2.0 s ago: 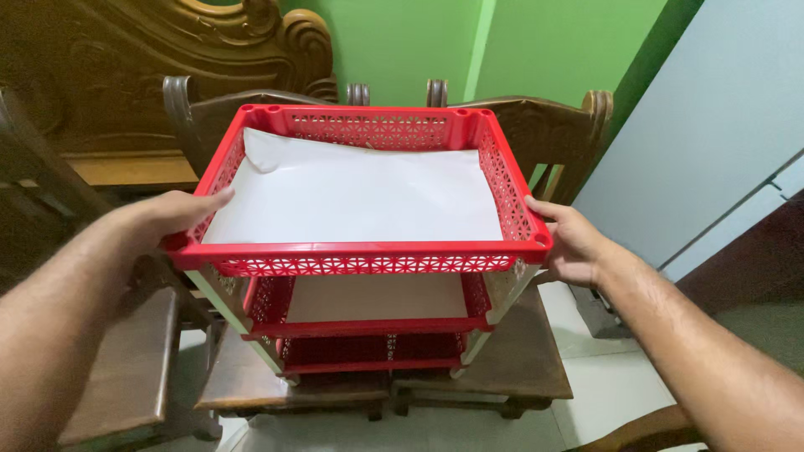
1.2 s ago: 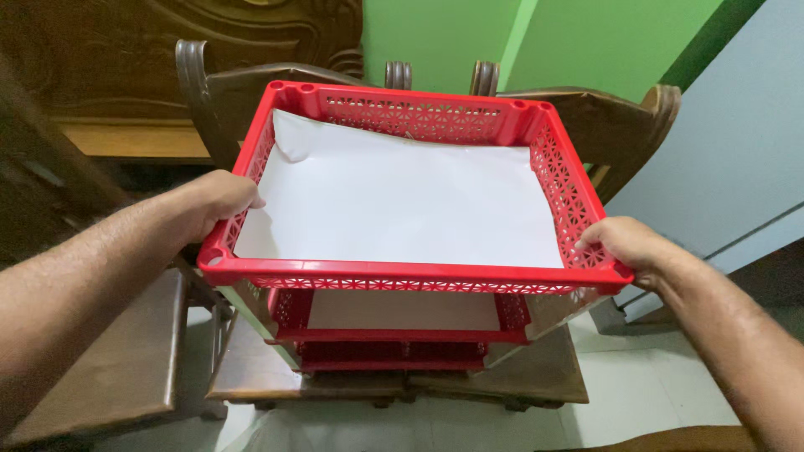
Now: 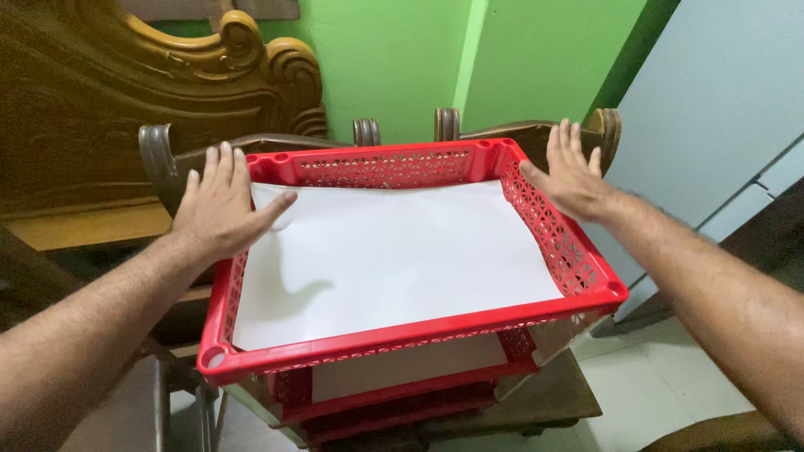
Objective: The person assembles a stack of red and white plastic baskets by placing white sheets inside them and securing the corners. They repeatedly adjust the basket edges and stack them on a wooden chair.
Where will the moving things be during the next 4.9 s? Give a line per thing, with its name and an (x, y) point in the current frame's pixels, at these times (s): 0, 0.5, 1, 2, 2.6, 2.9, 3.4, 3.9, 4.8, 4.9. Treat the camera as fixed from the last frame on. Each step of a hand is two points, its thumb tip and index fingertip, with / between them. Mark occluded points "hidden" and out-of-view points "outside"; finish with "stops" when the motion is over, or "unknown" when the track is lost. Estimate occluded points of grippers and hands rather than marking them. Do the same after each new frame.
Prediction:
red tiered plastic basket rack with white liners: (400, 282) (400, 282) (400, 282) (400, 282) (400, 282) (400, 282) (412, 302) (406, 301) stops
left hand: (292, 196)/(235, 148) (297, 184)/(257, 148) (287, 156)/(247, 121) (267, 200)/(240, 158) (283, 287)/(240, 222) (305, 324)/(249, 258) (235, 319)/(257, 310) (234, 358)/(262, 323) (239, 276)/(274, 276) (237, 279)/(271, 281)
right hand: (524, 165)/(561, 123) (504, 174)/(532, 139) (494, 159)/(525, 118) (566, 201)/(588, 140) (606, 247)/(625, 162) (574, 292)/(593, 216) (603, 280)/(557, 284) (623, 292)/(560, 291) (578, 230)/(535, 240) (578, 234)/(536, 243)

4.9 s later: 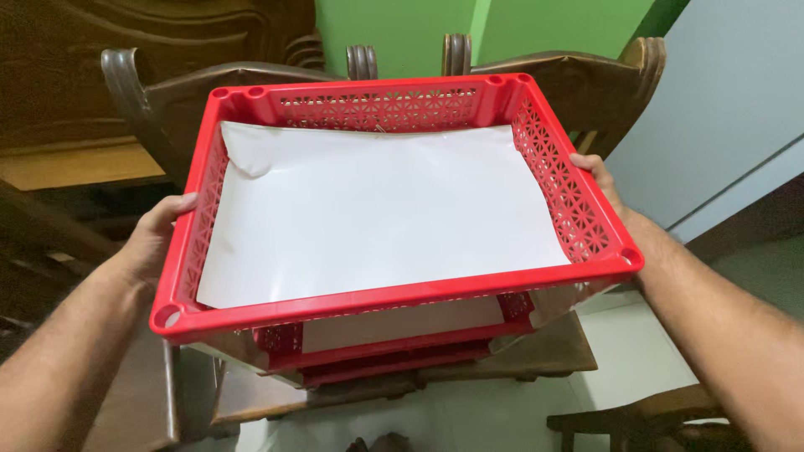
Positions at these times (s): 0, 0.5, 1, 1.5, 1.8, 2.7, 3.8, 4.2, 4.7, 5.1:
red tiered plastic basket rack with white liners: (389, 230) (401, 227) (404, 230) (410, 234) (410, 244) (402, 236) (404, 227) (410, 239) (415, 237) (410, 224)
left hand: (196, 197)/(241, 205) (219, 108)/(268, 127) (220, 93)/(258, 110) (224, 90)/(248, 100) (233, 96)/(253, 94) (222, 96)/(244, 112) (223, 215)/(226, 208) (236, 221)/(233, 214) (235, 222)/(241, 221) (227, 220)/(238, 212)
right hand: (574, 158)/(529, 172) (547, 85)/(522, 118) (520, 70)/(508, 103) (523, 73)/(511, 98) (518, 90)/(507, 116) (513, 74)/(531, 91) (558, 169)/(551, 176) (560, 178)/(558, 187) (564, 180)/(560, 187) (569, 160)/(561, 167)

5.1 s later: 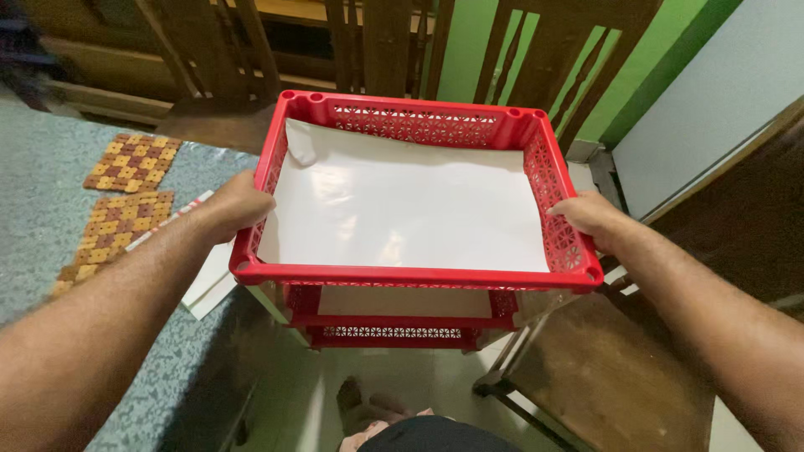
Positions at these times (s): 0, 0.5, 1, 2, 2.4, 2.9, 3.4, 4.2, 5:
red tiered plastic basket rack with white liners: (411, 220) (429, 225) (438, 225) (437, 214) (444, 222) (440, 264) stops
left hand: (268, 205)/(277, 194) (281, 228)/(273, 215) (306, 238)/(293, 224) (319, 231)/(300, 216) (333, 243)/(294, 227) (280, 197)/(249, 209) (10, 207)/(19, 227) outside outside
right hand: (552, 210)/(547, 210) (570, 229)/(561, 229) (579, 236)/(570, 234) (566, 230)/(564, 223) (564, 230)/(571, 230) (470, 176)/(494, 174) (287, 125)/(326, 126) outside outside

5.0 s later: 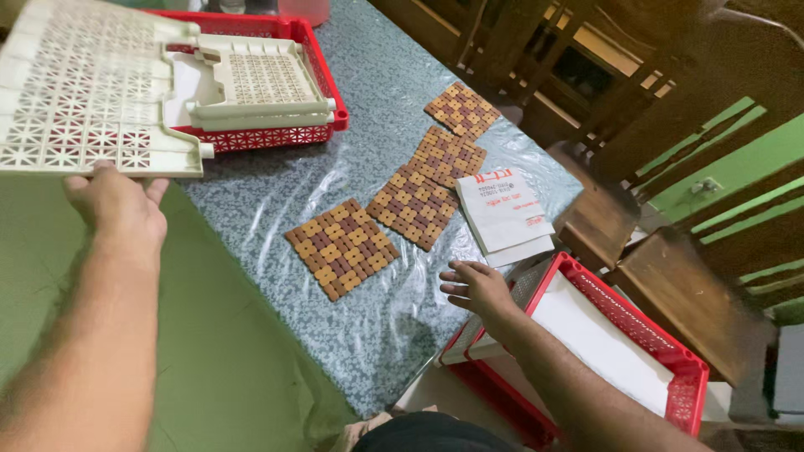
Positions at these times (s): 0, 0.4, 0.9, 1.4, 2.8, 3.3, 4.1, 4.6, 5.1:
white perforated plastic side panel: (90, 88) (163, 84) (417, 156) (620, 308) (688, 307) (703, 314) (652, 308) (600, 291) (568, 264)
left hand: (98, 165)/(90, 156) (183, 176)/(179, 163) (383, 244)/(384, 234) (540, 354)/(570, 335) (587, 331)/(556, 314) (651, 380)/(660, 333) (598, 256)/(596, 256) (530, 306)/(512, 293) (497, 336)/(495, 323)
right hand: (458, 264)/(451, 266) (455, 232)/(442, 232) (541, 245)/(521, 247) (716, 302)/(647, 290) (722, 336)/(717, 322) (714, 322)/(707, 308) outside/(801, 371) (750, 257)/(727, 252) (673, 203)/(658, 197)

